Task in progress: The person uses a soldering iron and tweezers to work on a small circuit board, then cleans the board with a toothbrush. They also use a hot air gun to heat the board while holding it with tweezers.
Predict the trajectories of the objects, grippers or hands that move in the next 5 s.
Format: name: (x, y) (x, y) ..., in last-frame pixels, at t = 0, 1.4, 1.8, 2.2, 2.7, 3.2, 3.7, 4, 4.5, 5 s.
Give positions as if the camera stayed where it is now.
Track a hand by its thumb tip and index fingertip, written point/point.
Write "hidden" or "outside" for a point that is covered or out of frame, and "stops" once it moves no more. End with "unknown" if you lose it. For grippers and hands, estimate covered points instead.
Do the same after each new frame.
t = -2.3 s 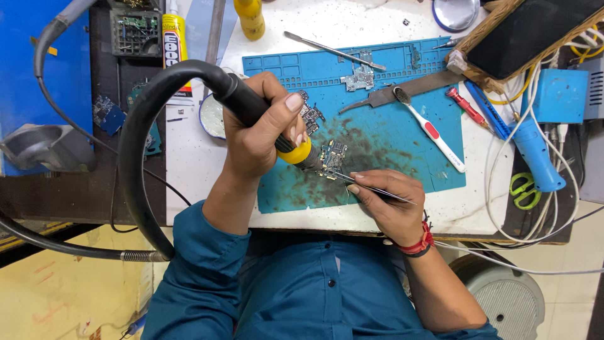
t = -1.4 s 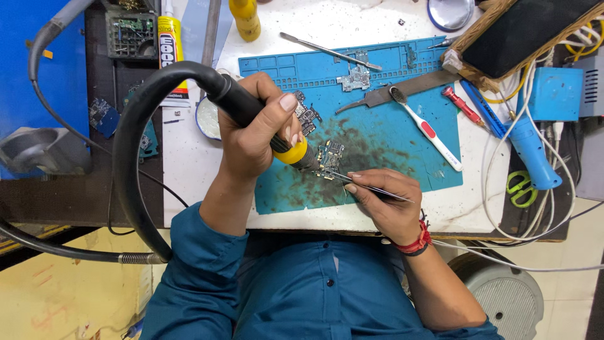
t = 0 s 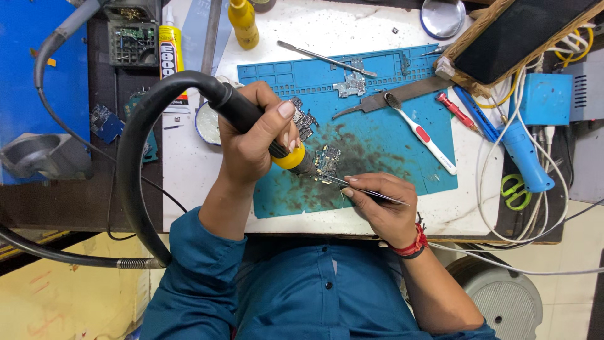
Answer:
black and yellow hot air gun: (262, 132) (263, 133) (263, 134) (254, 135) (246, 142) (77, 253) (20, 168) (23, 140) (41, 189) (41, 189)
metal tweezers: (363, 190) (367, 190) (366, 191) (375, 187) (404, 168) (404, 169) (404, 169) (407, 166) (408, 167) (404, 179)
left hand: (286, 106)/(274, 124) (284, 108)/(272, 125) (284, 108)/(271, 125) (265, 100)/(256, 119) (245, 114)/(241, 128) outside/(58, 251) (24, 207)/(16, 176) (40, 182)/(17, 159) (145, 227)/(161, 219) (247, 167)/(220, 151)
right hand: (348, 193)/(350, 181) (348, 194)/(350, 181) (348, 193)/(350, 182) (358, 187)/(362, 176) (388, 169)/(394, 158) (388, 169)/(394, 158) (388, 168)/(394, 157) (389, 165)/(395, 154) (389, 165)/(402, 156) (387, 173)/(397, 161)

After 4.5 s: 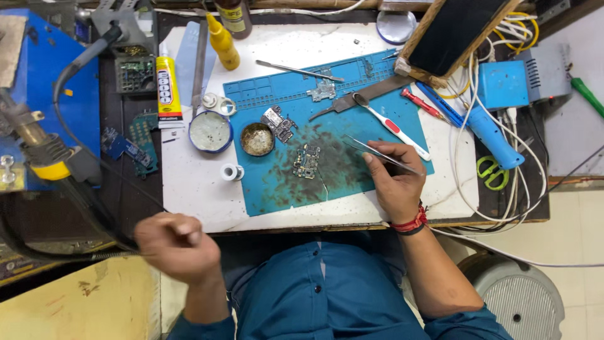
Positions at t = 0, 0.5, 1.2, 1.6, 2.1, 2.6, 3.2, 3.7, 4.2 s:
metal tweezers: (384, 157) (381, 166) (380, 165) (380, 167) (352, 201) (340, 203) (335, 205) (354, 195) (350, 183)
round blue tin of white paste: (210, 132) (210, 132) (217, 125) (226, 149) (289, 189) (290, 190) (288, 192) (267, 185) (219, 164)
small white solder wire spool: (231, 173) (229, 171) hidden hidden (177, 165) stops
left hand: (152, 223)/(166, 217) (241, 168)/(216, 154) (237, 139)/(192, 109) (251, 161)/(209, 129) (308, 199)/(272, 173) (309, 202)/(273, 176) (308, 203)/(272, 178) (289, 194)/(246, 170) (268, 179)/(233, 162)
right hand: (368, 157)/(378, 148) (365, 163)/(372, 151) (363, 163)/(369, 152) (366, 165)/(372, 153) (337, 199)/(341, 191) (325, 202)/(328, 191) (323, 202)/(325, 194) (341, 196)/(344, 184) (336, 186)/(337, 174)

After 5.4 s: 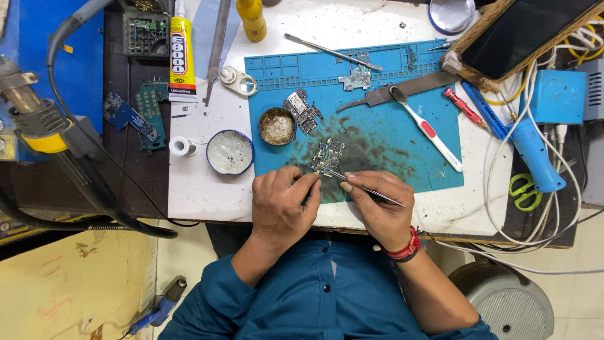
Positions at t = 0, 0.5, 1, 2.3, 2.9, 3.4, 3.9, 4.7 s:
metal tweezers: (365, 188) (365, 189) (364, 190) (368, 192) (321, 213) (258, 171) (261, 179) (277, 191)
green soldering iron: outside outside outside outside outside outside (549, 131) (346, 142)
left hand: (318, 185)/(314, 176) (318, 187)/(314, 177) (317, 187)/(314, 178) (319, 192)/(317, 181) (315, 206)/(316, 200) (286, 177)/(279, 170) (287, 178)/(281, 170) (300, 183)/(292, 181)
right hand: (347, 187)/(349, 176) (346, 188)/(348, 177) (346, 189)/(348, 177) (348, 192)/(352, 181) (396, 211)/(411, 187) outside outside (333, 182)/(342, 145)

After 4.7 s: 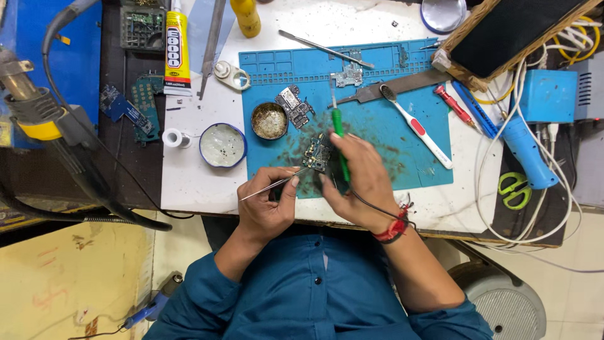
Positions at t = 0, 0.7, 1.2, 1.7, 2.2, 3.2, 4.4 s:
metal tweezers: (272, 185) (276, 190) (282, 192) stops
green soldering iron: (340, 137) (364, 188) (361, 200) stops
left hand: (294, 178)/(287, 175) (300, 180)/(298, 175) (304, 180)/(302, 177) stops
right hand: (328, 178)/(337, 140) (361, 187)/(361, 171) (349, 193)/(355, 190) stops

